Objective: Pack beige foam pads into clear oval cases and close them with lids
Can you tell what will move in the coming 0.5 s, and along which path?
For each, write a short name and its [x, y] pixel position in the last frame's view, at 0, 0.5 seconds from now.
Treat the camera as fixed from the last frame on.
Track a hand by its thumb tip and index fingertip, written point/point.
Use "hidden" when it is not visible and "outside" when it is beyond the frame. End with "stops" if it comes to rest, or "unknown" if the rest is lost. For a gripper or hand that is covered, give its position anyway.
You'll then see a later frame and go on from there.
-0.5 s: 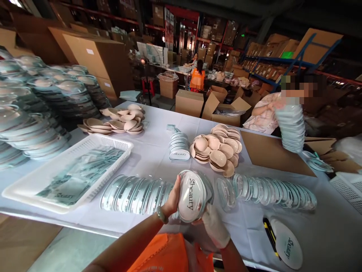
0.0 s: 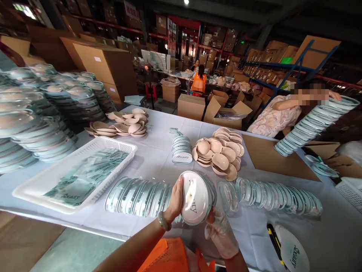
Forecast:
clear oval case with white branded lid: [195, 198] [197, 188]
left hand: [184, 175]/[190, 177] [182, 181]/[181, 173]

